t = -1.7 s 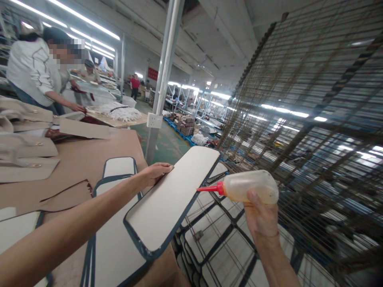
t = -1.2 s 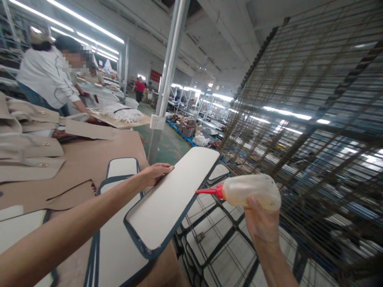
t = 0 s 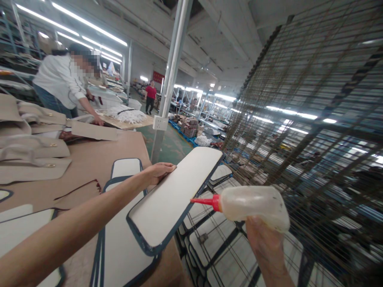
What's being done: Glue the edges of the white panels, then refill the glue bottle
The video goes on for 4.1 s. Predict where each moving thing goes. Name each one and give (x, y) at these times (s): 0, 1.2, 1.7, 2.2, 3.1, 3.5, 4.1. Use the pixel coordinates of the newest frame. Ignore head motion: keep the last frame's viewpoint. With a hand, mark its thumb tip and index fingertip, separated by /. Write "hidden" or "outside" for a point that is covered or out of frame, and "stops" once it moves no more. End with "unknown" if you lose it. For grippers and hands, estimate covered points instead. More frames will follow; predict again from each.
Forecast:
white panel with dark edging: (175, 198) (172, 190) (172, 185) (170, 182) (192, 203) (198, 202) (226, 238)
translucent plastic glue bottle: (253, 206) hidden hidden (231, 238) (264, 193) (244, 242) (312, 231)
red nozzle cap: (214, 203) hidden hidden (190, 242) (236, 183) (212, 237) (272, 212)
left hand: (181, 169)/(177, 170) (178, 166)/(173, 167) (177, 163)/(171, 164) (173, 162)/(167, 163) (189, 184)/(191, 178) (196, 189)/(195, 178) (229, 215)/(228, 198)

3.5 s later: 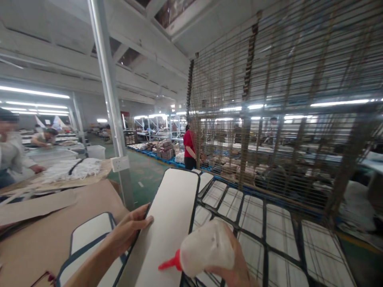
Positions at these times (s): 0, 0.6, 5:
white panel with dark edging: (166, 230) (195, 253) (238, 217)
translucent plastic glue bottle: (206, 247) (254, 204) (321, 209)
red nozzle cap: (177, 261) (226, 203) (284, 202)
left hand: (157, 219)/(160, 206) (188, 227)/(192, 210) (225, 209)/(228, 198)
right hand: (206, 271)/(213, 224) (253, 213)/(262, 195) (327, 211)/(325, 204)

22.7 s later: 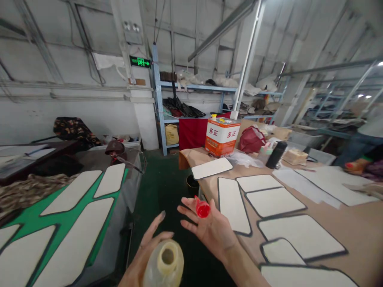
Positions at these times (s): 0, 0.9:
translucent plastic glue bottle: (165, 269) (172, 167)
red nozzle cap: (203, 209) (176, 150)
left hand: (170, 254)/(170, 224) (174, 160)/(180, 161)
right hand: (212, 198)/(191, 201) (180, 146)/(174, 156)

